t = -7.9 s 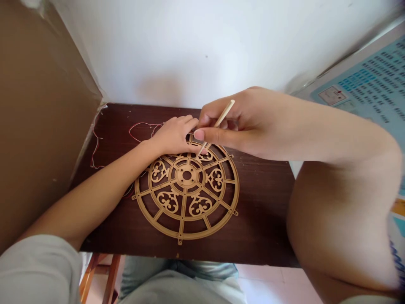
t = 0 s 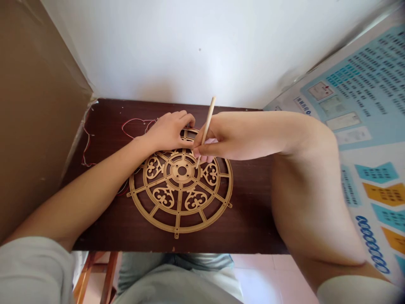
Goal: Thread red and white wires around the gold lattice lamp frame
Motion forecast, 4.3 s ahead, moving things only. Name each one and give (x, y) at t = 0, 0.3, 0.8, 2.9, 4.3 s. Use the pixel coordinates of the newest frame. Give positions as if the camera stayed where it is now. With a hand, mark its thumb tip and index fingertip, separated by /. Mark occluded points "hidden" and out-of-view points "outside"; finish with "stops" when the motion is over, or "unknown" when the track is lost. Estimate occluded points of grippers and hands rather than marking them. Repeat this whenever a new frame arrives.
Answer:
thin wooden stick: (205, 132) (202, 146) (202, 135) (190, 160) (183, 168)
right hand: (203, 154)/(201, 160) (201, 164)/(214, 169) (196, 153)/(200, 162) (183, 176)/(190, 190) (184, 176)/(198, 186)

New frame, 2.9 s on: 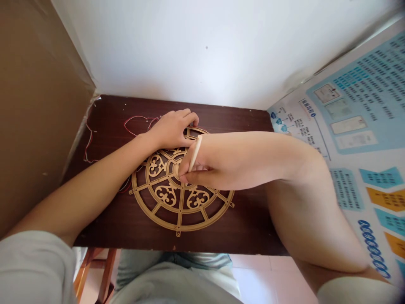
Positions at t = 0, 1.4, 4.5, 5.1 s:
thin wooden stick: (193, 159) (186, 167) (189, 132) (178, 133)
right hand: (186, 175)/(193, 189) (187, 175)/(200, 186) (169, 152)/(174, 164) (165, 151)/(174, 162)

